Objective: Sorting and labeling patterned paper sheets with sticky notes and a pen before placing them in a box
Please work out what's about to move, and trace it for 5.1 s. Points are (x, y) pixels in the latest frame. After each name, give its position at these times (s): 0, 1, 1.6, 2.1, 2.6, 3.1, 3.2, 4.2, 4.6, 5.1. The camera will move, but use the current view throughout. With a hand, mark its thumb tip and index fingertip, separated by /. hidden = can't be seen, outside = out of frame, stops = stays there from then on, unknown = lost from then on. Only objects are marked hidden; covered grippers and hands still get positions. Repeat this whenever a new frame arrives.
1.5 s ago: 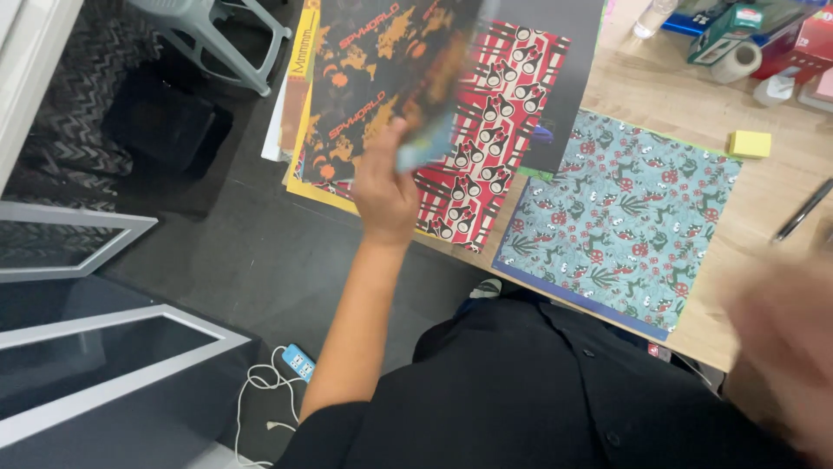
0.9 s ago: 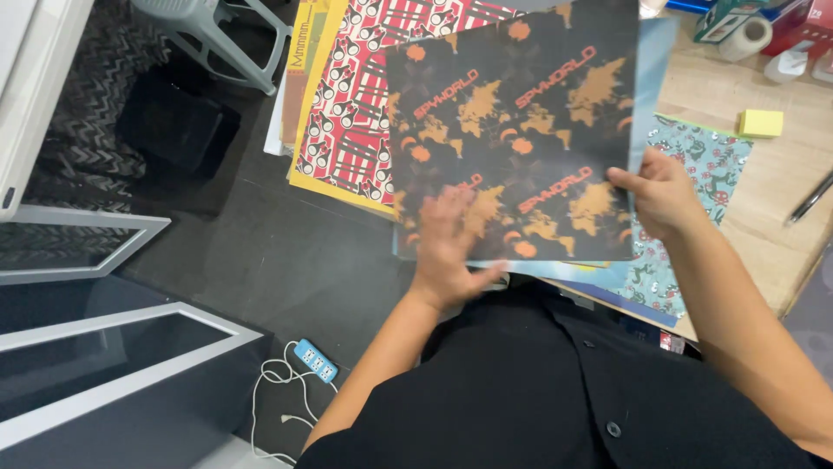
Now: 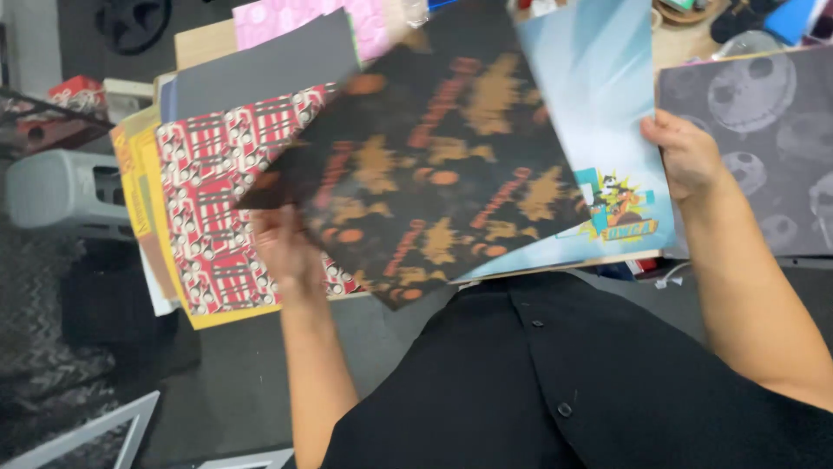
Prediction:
black and orange Spyworld paper sheets: (436, 163) (518, 154) (582, 103) (582, 149) (589, 157) (537, 177) stops
red car-patterned sheet with yellow sheet: (241, 208) (241, 208) (241, 208) (241, 208) (241, 208) (251, 203) (243, 207) (255, 223) (255, 223) (241, 224)
left hand: (292, 208)/(274, 207) (391, 151)/(387, 149) (458, 158)/(453, 146) (474, 174)/(467, 169) (440, 240)/(422, 212) (301, 291)/(303, 279) (261, 286)/(271, 302) (364, 282)/(329, 264) (368, 267)/(340, 267) (276, 272)/(284, 269)
right hand: (641, 124)/(624, 119) (632, 129)/(623, 118) (650, 138)/(654, 121) (624, 159)/(640, 121) (637, 150)/(650, 128) (588, 193)/(604, 188) (591, 197)/(608, 183) (598, 195)/(598, 179) stops

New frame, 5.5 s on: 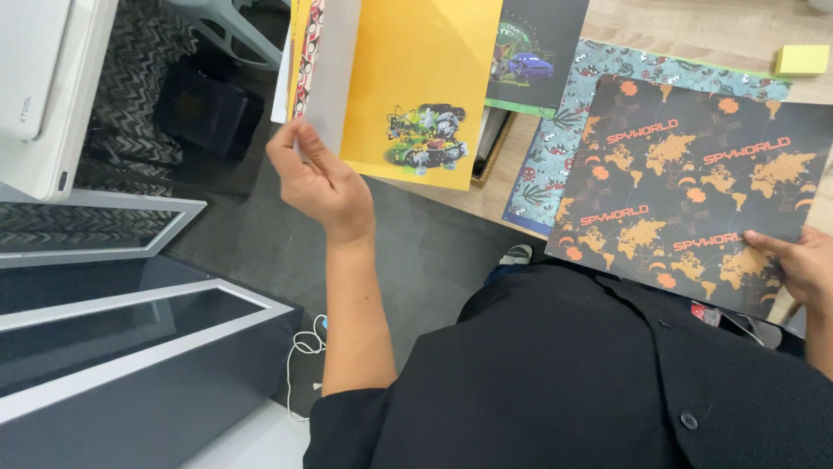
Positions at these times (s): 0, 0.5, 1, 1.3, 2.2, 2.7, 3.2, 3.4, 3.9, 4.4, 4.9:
red car-patterned sheet with yellow sheet: (325, 59) (377, 67) (383, 63) stops
yellow sticky note pad: (802, 60) (802, 60) (802, 60) (800, 69) (808, 77) outside (828, 58) stops
yellow sticky note: hidden hidden hidden hidden hidden hidden (774, 126) (791, 114) (765, 119) stops
left hand: (310, 139)/(304, 125) (449, 172)/(452, 159) (601, 190)/(605, 173) (742, 140)/(743, 128) (819, 76)/(832, 11) outside/(824, 84) (782, 112)/(768, 125) (774, 131)/(777, 80) (739, 151)/(753, 103) (750, 129)/(767, 98) (754, 111)/(760, 97)
right hand: (742, 233)/(764, 228) (751, 237)/(770, 212) (793, 202)/(813, 194) (831, 90)/(821, 74) outside outside (810, 108)/(819, 104) (832, 102)/outside (797, 106)/(805, 109) stops

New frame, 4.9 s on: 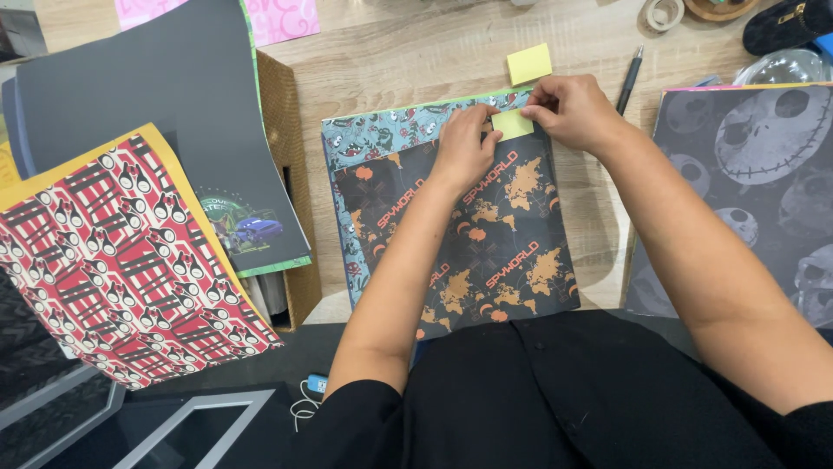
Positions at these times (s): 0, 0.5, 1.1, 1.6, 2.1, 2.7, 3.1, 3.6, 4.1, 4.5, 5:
yellow sticky note: (512, 124) (513, 123) (512, 124) (512, 122) (515, 131) (494, 123) stops
black pen: (630, 81) (630, 81) (630, 81) (630, 81) (630, 81) (630, 81) (603, 142) (540, 140) (499, 132) stops
left hand: (497, 131)/(497, 115) (499, 128)/(498, 109) (503, 131)/(495, 130) (504, 128)/(507, 115) (505, 126)/(507, 132) (481, 130)/(477, 143) (484, 167)/(482, 138) (490, 179)/(486, 142) stops
right hand: (525, 111)/(529, 113) (522, 112)/(531, 96) (519, 122)/(517, 124) (516, 117)/(520, 100) (519, 125)/(526, 124) (529, 98)/(541, 111) (619, 85)/(621, 84) (529, 87)/(526, 105) (487, 109)/(503, 127) stops

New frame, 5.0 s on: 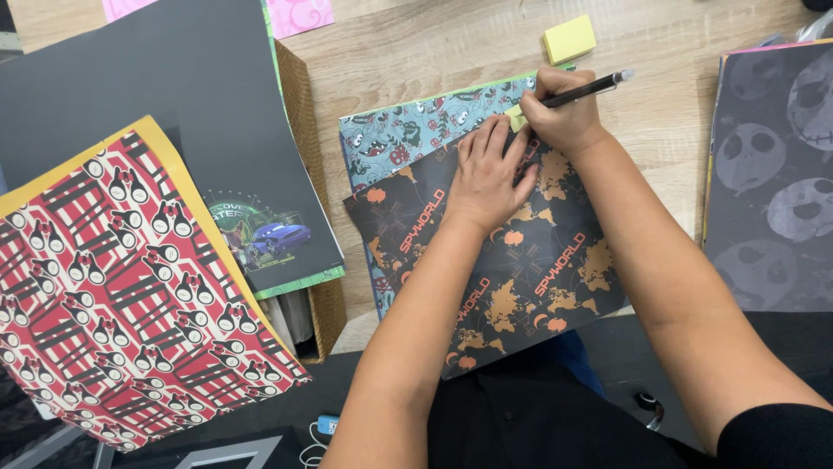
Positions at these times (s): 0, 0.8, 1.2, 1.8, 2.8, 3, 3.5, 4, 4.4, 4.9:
black and orange Spyworld paper sheets: (488, 242) (488, 242) (488, 242) (488, 242) (488, 242) (488, 242) (488, 242) (488, 242) (493, 251) (601, 238)
black pen: (582, 91) (584, 91) (584, 91) (585, 92) (596, 89) (594, 92) (596, 90) (604, 100) (615, 209) hidden
left hand: (535, 168)/(527, 128) (535, 167)/(528, 127) (535, 168)/(527, 127) (535, 167)/(527, 127) (536, 166)/(526, 128) (535, 166)/(526, 130) (536, 166)/(524, 128) (536, 165)/(503, 112) (535, 167)/(505, 112) (176, 334)/(89, 387)
right hand: (531, 92)/(552, 109) (535, 92)/(554, 106) (536, 92)/(555, 107) (540, 90)/(560, 105) (545, 94)/(566, 107) (545, 89)/(565, 108) (546, 88)/(568, 105) (543, 79)/(547, 79) (577, 182)/(608, 140) unknown

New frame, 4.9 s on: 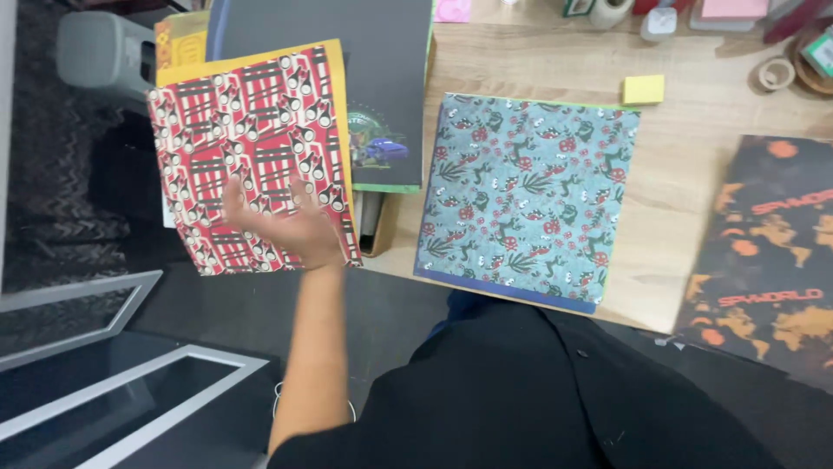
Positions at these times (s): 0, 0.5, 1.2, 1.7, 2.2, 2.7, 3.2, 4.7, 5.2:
black and orange Spyworld paper sheets: (501, 208) (470, 172) stops
red car-patterned sheet with yellow sheet: (250, 163) (250, 163) (250, 163) (248, 167) (251, 168) (494, 165) (312, 147) (312, 147) (292, 150)
yellow sticky note pad: (643, 89) (643, 89) (641, 89) (641, 93) (646, 95) (693, 55) (294, 159) (349, 151) (349, 151)
black pen: hidden hidden (660, 115) (665, 115) (667, 116) (726, 83) (307, 181) (338, 58) (327, 82)
left hand: (303, 187)/(250, 193) (248, 258)/(221, 276) (613, 181)/(618, 174) (248, 199)/(208, 214) (252, 240)/(242, 236) (424, 246)/(420, 231) (279, 245)/(286, 251) (209, 71)/(162, 31) (219, 66)/(185, 30)

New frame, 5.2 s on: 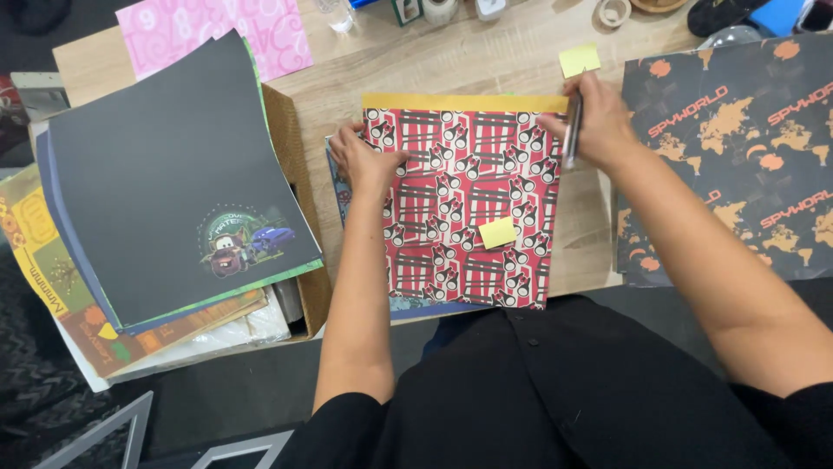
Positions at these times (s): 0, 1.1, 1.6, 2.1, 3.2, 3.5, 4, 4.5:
red car-patterned sheet with yellow sheet: (462, 206) (438, 163) (469, 134) (446, 167) (460, 228) stops
yellow sticky note: (579, 60) (579, 60) (579, 60) hidden (580, 58) (524, 105) (490, 121) (489, 122)
black pen: (573, 126) (630, 159) (641, 184) (642, 162) (594, 64) (549, 102) (510, 116) (508, 118)
left hand: (406, 152)/(361, 129) (323, 210)/(309, 200) (374, 226)/(343, 212) (359, 205)/(278, 179) (472, 145)/(472, 124) (466, 144)/(476, 124) stops
right hand: (543, 116)/(570, 92) (542, 143)/(571, 103) (532, 157)/(556, 123) (537, 162)/(562, 126) (599, 39)/(597, 27) (544, 93)/(542, 80) (518, 104)/(499, 99) (518, 106)/(497, 100)

